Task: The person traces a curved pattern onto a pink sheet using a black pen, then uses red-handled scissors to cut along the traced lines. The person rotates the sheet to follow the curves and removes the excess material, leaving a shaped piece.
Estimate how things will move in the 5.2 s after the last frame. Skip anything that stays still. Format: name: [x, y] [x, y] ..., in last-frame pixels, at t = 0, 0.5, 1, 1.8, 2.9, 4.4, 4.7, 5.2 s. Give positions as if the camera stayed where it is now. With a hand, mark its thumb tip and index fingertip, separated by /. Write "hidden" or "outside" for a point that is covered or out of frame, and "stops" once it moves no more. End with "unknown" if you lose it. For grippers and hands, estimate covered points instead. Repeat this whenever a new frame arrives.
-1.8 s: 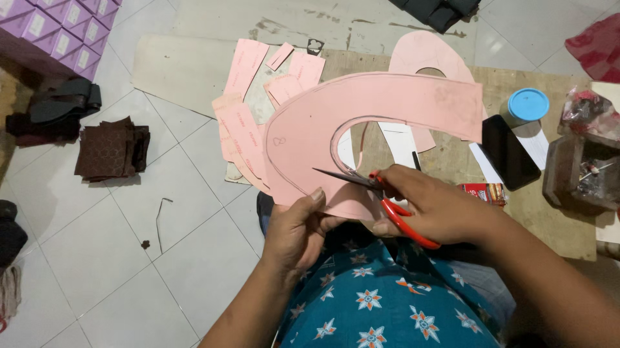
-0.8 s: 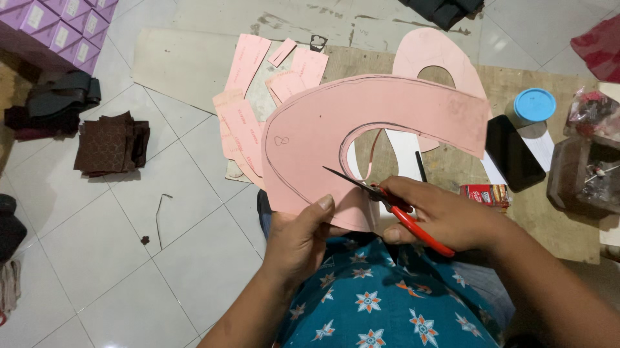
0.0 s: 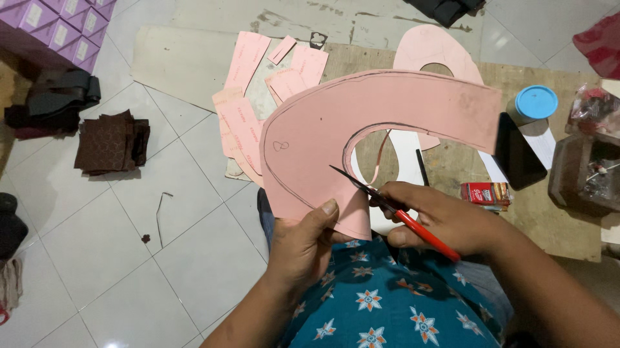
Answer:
pink U-shaped sheet with traced outline: [321, 123] [317, 121] [317, 122] [321, 122] [316, 121] [313, 125] [312, 126] [308, 130]
red-handled scissors: [390, 205] [386, 203] [383, 203] [386, 203] [381, 199] stops
left hand: [329, 202]/[333, 184] [326, 203]/[328, 183] [326, 201]/[329, 180] [331, 198]/[334, 182] [326, 193]/[330, 177] [303, 179]/[296, 149] [304, 181]/[299, 152] [308, 185]/[300, 153]
right hand: [388, 241]/[372, 200] [382, 235]/[381, 205] [374, 232]/[374, 201] [380, 234]/[379, 206] [373, 222]/[375, 207] [372, 218]/[369, 201] stops

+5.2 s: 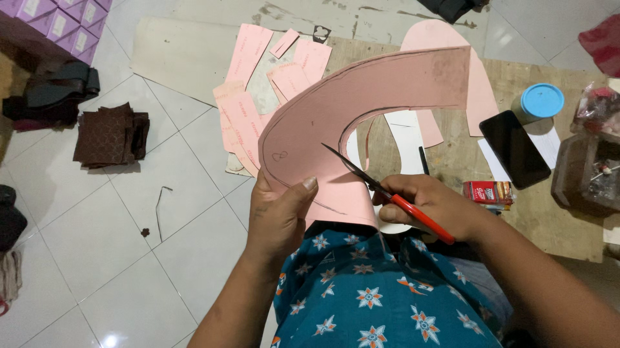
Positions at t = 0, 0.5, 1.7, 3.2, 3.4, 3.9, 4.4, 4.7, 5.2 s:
pink U-shaped sheet with traced outline: [312, 126] [309, 128] [308, 126] [307, 130] [300, 125] [310, 133] [305, 132] [313, 131] [319, 152]
left hand: [310, 182]/[303, 149] [312, 182]/[303, 151] [311, 179]/[301, 150] [314, 181]/[307, 153] [311, 178]/[302, 148] [318, 185]/[313, 157] [316, 183]/[310, 157] [306, 178]/[309, 156] [313, 183]/[309, 144]
right hand: [376, 212]/[379, 205] [382, 214]/[380, 206] [376, 213]/[378, 207] [376, 214]/[377, 206] [378, 212]/[370, 198] [373, 205]/[366, 200] [371, 204]/[366, 195] [383, 208]/[378, 193] [384, 225]/[377, 210]

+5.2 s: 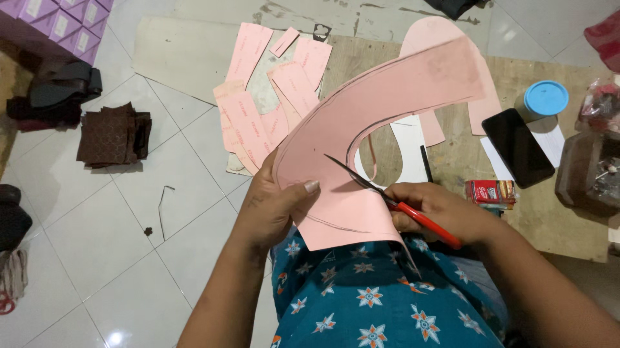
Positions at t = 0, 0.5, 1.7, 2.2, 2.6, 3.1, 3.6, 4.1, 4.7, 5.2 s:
pink U-shaped sheet with traced outline: [318, 153] [312, 153] [306, 153] [309, 155] [308, 157] [308, 156] [306, 152] [304, 154] [313, 166] [321, 168]
red-handled scissors: [390, 201] [394, 198] [391, 197] [390, 196] [389, 193] [391, 196] [393, 191] [396, 189] [405, 196] [365, 173]
left hand: [312, 184]/[308, 145] [314, 183]/[307, 144] [311, 181]/[303, 145] [315, 184]/[309, 145] [314, 185]/[310, 150] [315, 183]/[311, 148] [314, 179]/[308, 144] [315, 178]/[308, 145] [309, 175]/[302, 144] [325, 181]/[318, 152]
right hand: [383, 226]/[377, 211] [401, 213]/[381, 213] [386, 215]/[380, 210] [388, 221]/[369, 202] [389, 212]/[375, 201] [389, 226]/[371, 209] [375, 217]/[356, 188] [376, 207]/[363, 183] [392, 212]/[383, 200] [399, 195]/[377, 194]

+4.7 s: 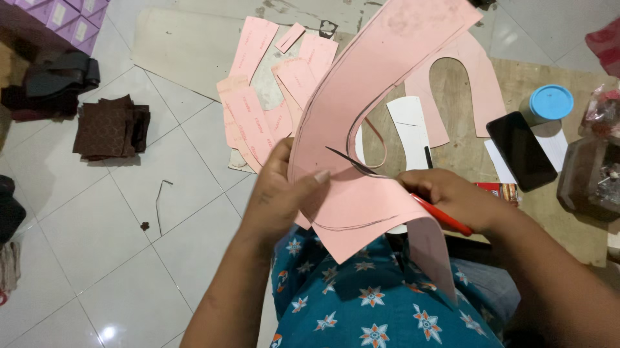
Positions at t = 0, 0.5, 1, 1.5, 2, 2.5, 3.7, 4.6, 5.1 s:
pink U-shaped sheet with traced outline: [322, 164] [330, 167] [328, 168] [331, 171] [326, 170] [319, 176] [298, 182] [299, 168] [294, 164]
red-handled scissors: [412, 196] [372, 173] [370, 172] [372, 175] [366, 173] [356, 175] [381, 198] [380, 154] [374, 151]
left hand: [318, 173]/[311, 141] [335, 180]/[326, 151] [335, 182]/[325, 150] [338, 186]/[330, 154] [333, 186]/[324, 153] [324, 186]/[326, 162] [298, 192]/[295, 170] [312, 185]/[306, 166] [289, 169]/[305, 151]
right hand: [399, 212]/[389, 200] [406, 196]/[383, 194] [403, 198]/[385, 190] [392, 208]/[375, 189] [389, 220]/[374, 188] [381, 217]/[372, 202] [365, 224]/[352, 200] [364, 179]/[403, 176] [363, 185]/[385, 148]

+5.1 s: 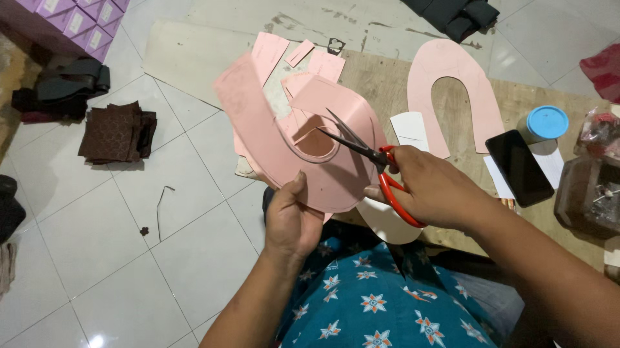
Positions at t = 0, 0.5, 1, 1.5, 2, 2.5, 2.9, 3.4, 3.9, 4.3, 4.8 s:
pink U-shaped sheet with traced outline: [302, 170] [301, 171] [310, 175] [321, 177] [317, 171] [320, 169] [314, 169] [316, 162] [328, 167] stops
red-handled scissors: [380, 160] [389, 166] [396, 179] [403, 183] [396, 185] [393, 179] [389, 185] [384, 180] [383, 188] [384, 192] [382, 194]
left hand: [298, 175]/[313, 158] [292, 174]/[311, 155] [295, 173]/[314, 148] [325, 196]/[319, 159] [324, 186]/[314, 157] [310, 176]/[318, 155] [310, 177]/[318, 158] [304, 168]/[314, 153] [316, 170]/[324, 159] [323, 178]/[330, 164] [323, 179]/[331, 166]
right hand: [369, 192]/[390, 158] [388, 198]/[412, 161] [398, 215]/[411, 169] [404, 213]/[420, 175] [397, 218]/[418, 182] [395, 211]/[415, 179] [382, 228]/[408, 181] [384, 208]/[404, 178] [383, 219]/[398, 183] [375, 235]/[397, 192] [375, 240]/[398, 197]

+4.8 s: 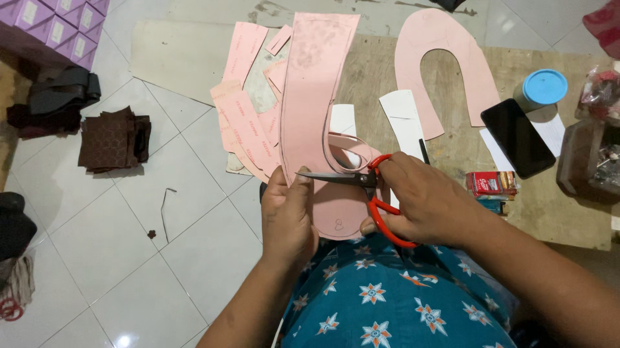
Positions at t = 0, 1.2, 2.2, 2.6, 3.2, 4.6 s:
left hand: [304, 172]/[312, 156] [307, 176]/[312, 156] [306, 171]/[311, 155] [307, 173]/[312, 157] [319, 184]/[323, 171] [314, 181]/[323, 167]
right hand: [364, 229]/[385, 183] [372, 217]/[388, 182] [359, 213]/[385, 180] [364, 211]/[381, 173] [374, 208]/[389, 168] [382, 210]/[386, 161]

